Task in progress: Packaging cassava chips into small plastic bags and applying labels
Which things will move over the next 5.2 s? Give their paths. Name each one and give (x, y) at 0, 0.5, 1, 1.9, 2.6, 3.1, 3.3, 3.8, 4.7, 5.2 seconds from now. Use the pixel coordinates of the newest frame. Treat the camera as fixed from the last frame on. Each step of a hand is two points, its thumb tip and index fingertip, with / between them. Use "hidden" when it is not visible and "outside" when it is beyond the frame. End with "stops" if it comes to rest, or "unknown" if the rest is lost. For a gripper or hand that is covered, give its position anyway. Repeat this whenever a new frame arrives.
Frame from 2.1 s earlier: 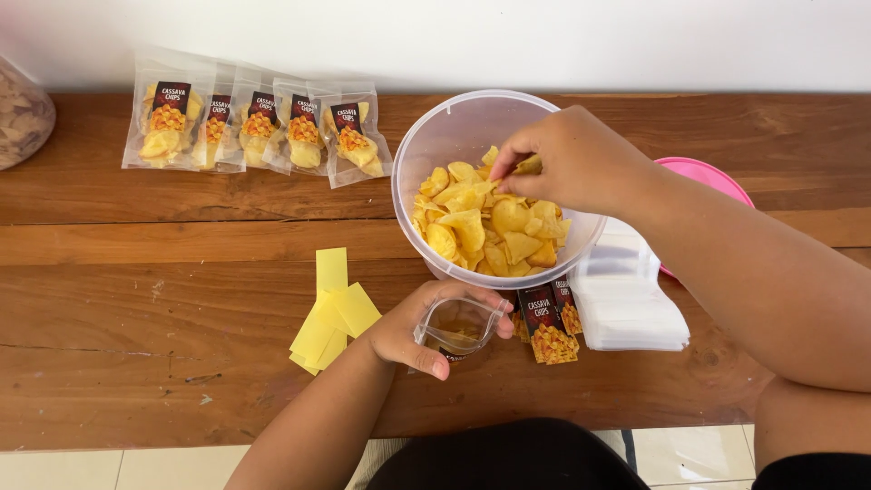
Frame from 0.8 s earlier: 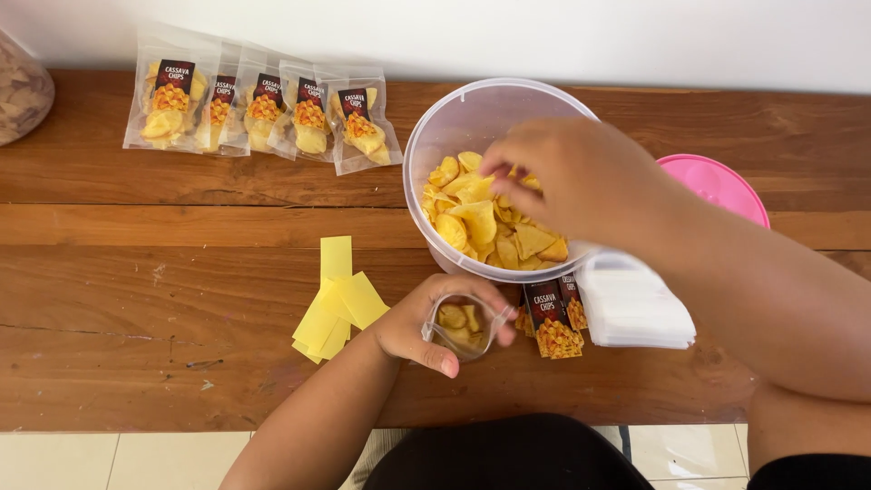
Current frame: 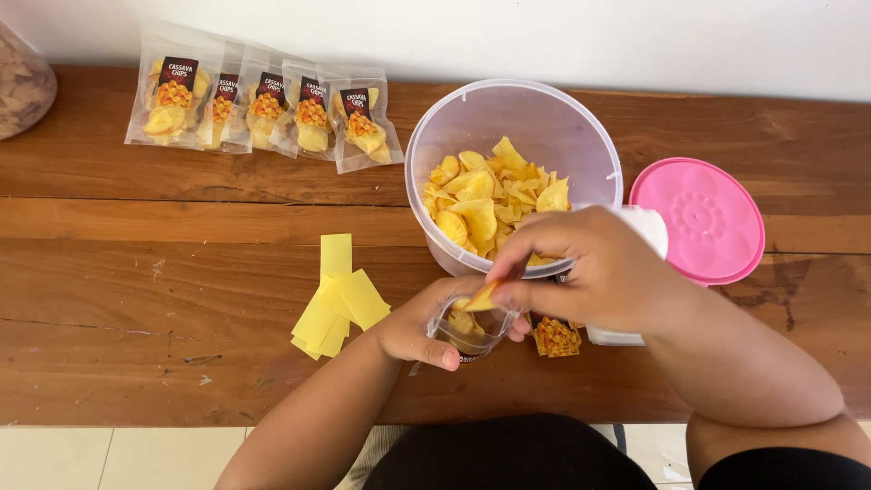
clear labeled zip pouch: (471, 328) (490, 367) (465, 323) (471, 331) (468, 326) (469, 328) (469, 340) (448, 351) (473, 340) (472, 334)
yellow cassava chip: (480, 297) (472, 310) (465, 322) (471, 327) (468, 322) (469, 322) hidden hidden hidden hidden
yellow cassava chip: hidden hidden hidden hidden (524, 215) (509, 228) (471, 320) (471, 329) (471, 344) (472, 338)
left hand: (456, 374)/(516, 314) (487, 402)/(525, 361) (454, 386)/(510, 300) (456, 395)/(519, 312) (452, 388)/(516, 306) (452, 382)/(517, 304) (457, 379)/(507, 317) (466, 399)/(512, 333) (461, 399)/(521, 318) (460, 391)/(520, 312)
right hand: (495, 293)/(487, 281) (484, 343)/(496, 352) (501, 213)/(513, 200) (512, 193)/(506, 176) (539, 217)/(523, 178) (519, 231)/(517, 201) (479, 323)/(468, 313) (481, 343)/(472, 346) (554, 232)/(530, 209) (540, 197)/(534, 185)

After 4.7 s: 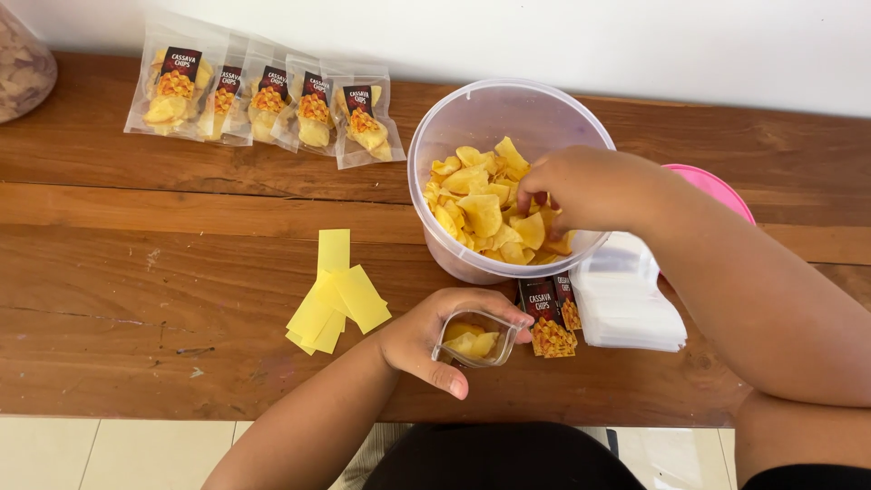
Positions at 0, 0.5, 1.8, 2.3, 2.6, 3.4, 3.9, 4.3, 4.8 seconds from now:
clear labeled zip pouch: (475, 340) (475, 334) (472, 327) (463, 341) (466, 349) (468, 347) (477, 367) (497, 368) (548, 378)
yellow cassava chip: hidden (541, 205) (479, 290) (453, 324) hidden hidden hidden hidden hidden
left hand: (463, 399)/(524, 320) (462, 390)/(522, 314) (462, 368)/(517, 310) (461, 370)/(495, 322) (460, 375)/(503, 322) (460, 387)/(500, 334) (460, 388)/(505, 348) (496, 387)/(557, 324) (569, 349)/(578, 311)
right hand: (556, 236)/(533, 212) (545, 200)/(539, 188) (497, 289)/(495, 281) (465, 309)/(481, 317) (471, 306)/(496, 331) (483, 325)/(483, 341) (491, 343)/(493, 370) (516, 444)/(509, 356) (554, 387)/(568, 338)

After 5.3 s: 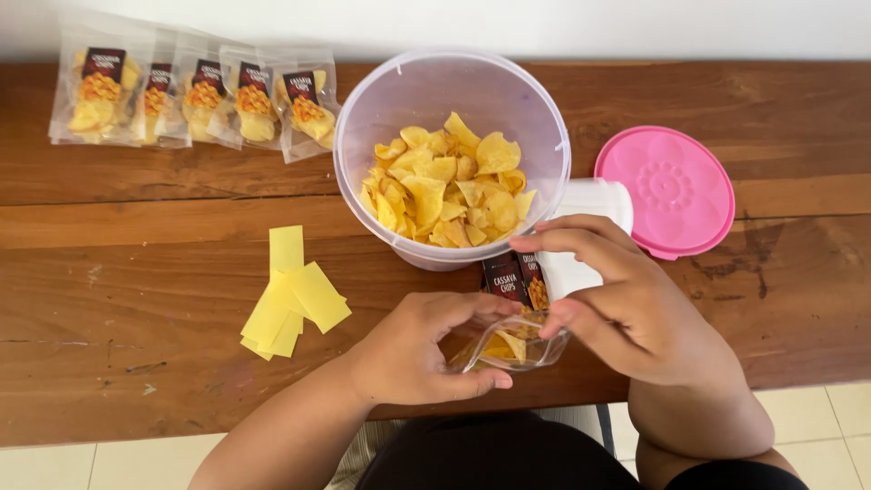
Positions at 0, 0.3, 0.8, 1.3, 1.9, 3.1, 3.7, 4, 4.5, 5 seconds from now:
clear labeled zip pouch: (509, 346) (504, 363) (495, 353) (495, 357) (476, 344) (472, 353) (484, 341) (479, 358) (474, 353) (484, 343)
left hand: (505, 386)/(513, 312) (513, 399)/(521, 326) (502, 386)/(516, 323) (494, 352)/(518, 310) (482, 316)/(482, 290) (471, 300)/(470, 303) (472, 295)/(473, 297) (474, 295)/(471, 299) (479, 305)/(476, 304) (472, 289)/(476, 288)
right hand: (560, 302)/(540, 334) (519, 374)/(530, 371) (522, 349)/(560, 365) (518, 338)/(529, 341) (492, 302)/(493, 294) (490, 297)/(490, 305) (501, 284)/(513, 309) (492, 299)/(495, 300) (491, 300)/(488, 305) (503, 284)/(503, 289)

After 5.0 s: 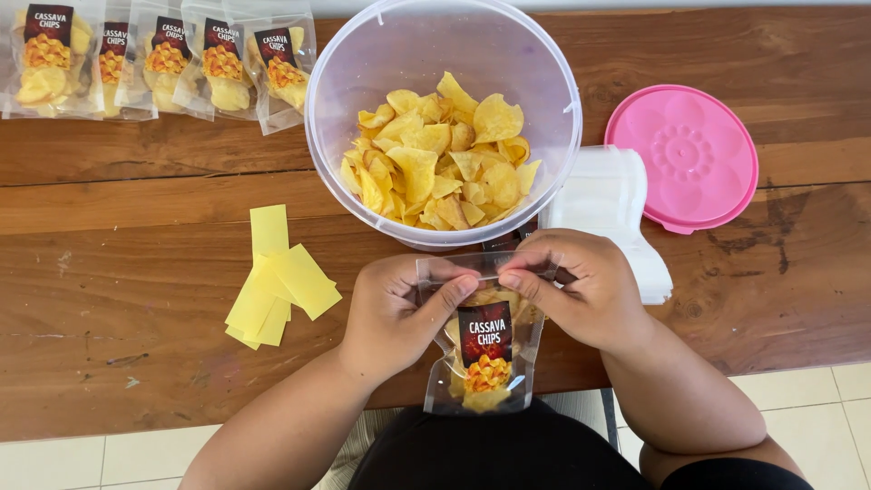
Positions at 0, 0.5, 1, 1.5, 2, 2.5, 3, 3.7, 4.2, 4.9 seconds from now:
clear labeled zip pouch: (483, 335) (488, 327) (509, 330) (513, 349) (476, 342) (352, 301) (112, 205) (87, 28) (99, 36) (99, 36)
left hand: (470, 275)/(474, 273) (471, 279)/(462, 274) (468, 267)/(477, 267) (486, 283)/(491, 286) (444, 277)/(450, 290) (297, 418)/(284, 276) (126, 244)/(151, 248) (106, 116)/(62, 79) (154, 136)/(148, 135) (563, 293)/(497, 316)
right hand: (505, 269)/(505, 275) (510, 265)/(524, 273) (532, 258)/(549, 266) (506, 296)/(511, 299) (524, 318)/(509, 262) (395, 334)/(394, 287) (179, 259)/(194, 213) (124, 56)/(172, 38) (167, 112)/(205, 115) (632, 263)/(631, 254)

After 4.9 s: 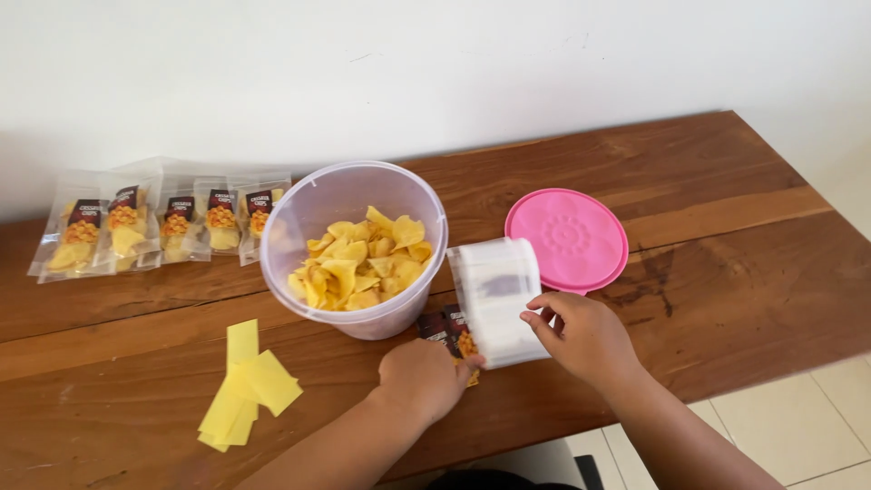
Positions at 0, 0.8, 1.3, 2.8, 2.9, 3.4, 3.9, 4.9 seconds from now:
left hand: (483, 352)/(438, 384) (455, 332)/(436, 341) (459, 337)/(433, 341) (453, 320)/(448, 306) (452, 317)/(448, 311) (445, 314)/(444, 311) (448, 318)/(442, 319) (445, 320)/(441, 318)
right hand: (529, 319)/(531, 313) (508, 307)/(509, 303) (454, 302)/(461, 290) (456, 309)/(459, 300) (459, 299)/(454, 303) (455, 315)/(450, 312) (463, 323)/(457, 319) (457, 316)/(452, 320)

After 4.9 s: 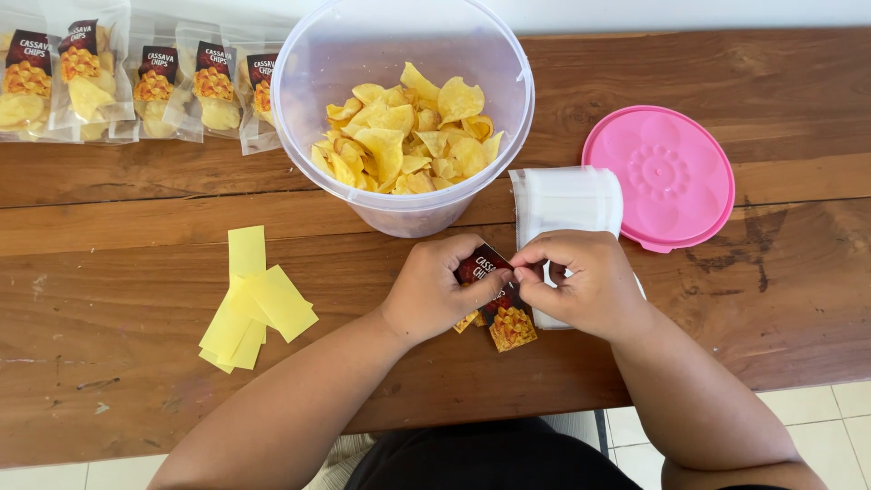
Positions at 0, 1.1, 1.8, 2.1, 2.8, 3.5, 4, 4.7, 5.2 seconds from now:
left hand: (503, 270)/(497, 266) (515, 300)/(507, 292) (506, 281)/(498, 280) (505, 279)/(497, 278) (506, 282)/(498, 283) (510, 288)/(504, 287) (511, 291)/(504, 288) (516, 297)/(511, 294) (518, 283)/(477, 257)
right hand: (523, 270)/(517, 275) (528, 304)/(522, 304) (521, 280)/(519, 286) (528, 281)/(520, 289) (526, 272)/(521, 284) (542, 289)/(532, 299) (536, 298)/(528, 299) (537, 299)/(531, 305) (541, 284)/(539, 292)

